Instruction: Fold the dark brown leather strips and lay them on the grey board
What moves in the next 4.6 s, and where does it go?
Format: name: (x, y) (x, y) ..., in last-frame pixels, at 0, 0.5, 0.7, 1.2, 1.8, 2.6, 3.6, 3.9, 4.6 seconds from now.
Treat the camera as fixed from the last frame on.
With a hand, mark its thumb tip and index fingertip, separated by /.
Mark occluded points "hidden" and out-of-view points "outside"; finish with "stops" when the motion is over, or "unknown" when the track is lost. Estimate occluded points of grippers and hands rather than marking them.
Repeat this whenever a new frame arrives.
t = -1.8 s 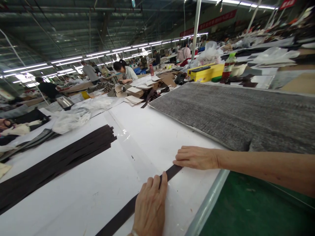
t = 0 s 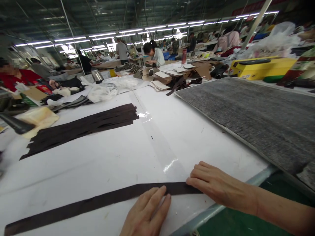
dark brown leather strip: (111, 198) (124, 199) (126, 199) (118, 200) (113, 202) (125, 200) (133, 199) (135, 198) (138, 196)
left hand: (159, 209)/(170, 195) (162, 203)/(175, 188) (163, 201)/(179, 189) (167, 205)/(180, 191) (169, 207)/(181, 191) (165, 200)/(178, 191) (164, 199)/(174, 185) (165, 198)/(177, 185) (170, 193)/(184, 184)
right hand: (194, 185)/(188, 187) (201, 181)/(194, 186) (201, 181)/(194, 185) (195, 172)/(192, 177) (179, 172)/(182, 178) (190, 182)/(189, 184) (196, 183)/(189, 181) (198, 184)/(191, 183) (207, 183)/(199, 181)

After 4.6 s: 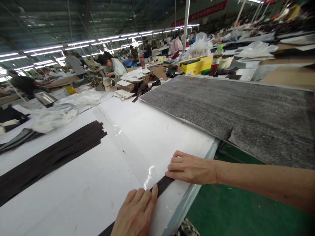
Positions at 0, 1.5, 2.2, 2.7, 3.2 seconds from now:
dark brown leather strip: (107, 231) (168, 176) (168, 176) outside outside
left hand: (147, 204)/(158, 187) (162, 190)/(167, 179) (162, 191)/(167, 179) (158, 198)/(164, 180) (135, 215)/(146, 191)
right hand: (173, 177)/(169, 177) (187, 170)/(171, 172) (184, 176)/(167, 173) (185, 173)/(165, 168) (181, 176)/(161, 172)

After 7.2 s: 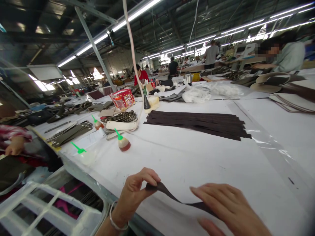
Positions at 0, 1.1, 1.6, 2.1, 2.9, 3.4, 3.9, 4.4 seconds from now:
dark brown leather strip: (194, 205) (162, 196) (164, 200) (160, 204) (153, 201) (150, 202) (152, 204) (173, 221)
left hand: (157, 188)/(155, 187) (155, 199)/(157, 188) (154, 193)/(156, 195) (151, 193)/(151, 199) (155, 202)/(156, 204) (153, 209)/(155, 211) (155, 212)/(156, 215) (155, 207)/(154, 208)

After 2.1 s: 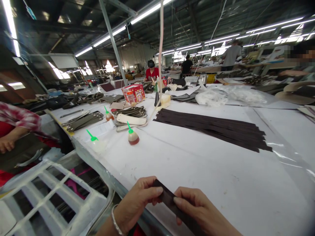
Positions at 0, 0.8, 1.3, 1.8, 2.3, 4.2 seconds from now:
dark brown leather strip: (172, 202) (165, 198) (161, 198) (163, 201) (184, 222) (216, 159)
left hand: (164, 190)/(163, 196) (166, 200)/(167, 201) (164, 206)/(166, 208) (166, 208)/(167, 212) (167, 204)/(165, 205) (166, 127)/(163, 130)
right hand: (172, 196)/(173, 211) (173, 195)/(169, 199) (176, 198)/(169, 207) (177, 201)/(173, 213) (172, 195)/(168, 206) (314, 205)/outside

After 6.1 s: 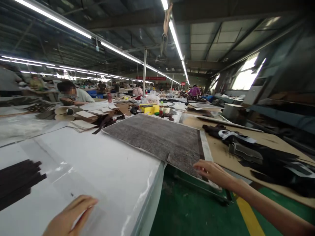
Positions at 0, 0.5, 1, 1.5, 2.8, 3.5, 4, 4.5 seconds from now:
dark brown leather strip: hidden (211, 145) (213, 145) (213, 145) (261, 109) (123, 180) hidden hidden
left hand: (105, 204)/(109, 200) (196, 184)/(206, 174) (194, 184)/(203, 169) (194, 186)/(201, 168) (205, 190)/(209, 179) unknown
right hand: (197, 169)/(193, 170) (210, 178)/(209, 180) (205, 178)/(204, 178) (206, 175)/(206, 179) (297, 83)/(298, 82) (124, 175)/(120, 176) unknown

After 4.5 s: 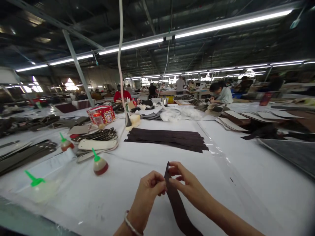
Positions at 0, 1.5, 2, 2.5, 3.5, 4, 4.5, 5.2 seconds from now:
dark brown leather strip: (181, 215) (197, 203) (182, 201) (166, 196) (162, 191) (160, 191) (156, 191) (152, 191)
left hand: (166, 180)/(164, 183) (142, 190)/(138, 190) (137, 193)/(137, 195) (131, 211)/(138, 199) (127, 216)/(134, 200) (127, 216)/(134, 199) (123, 214)/(131, 200) (122, 214)/(130, 200)

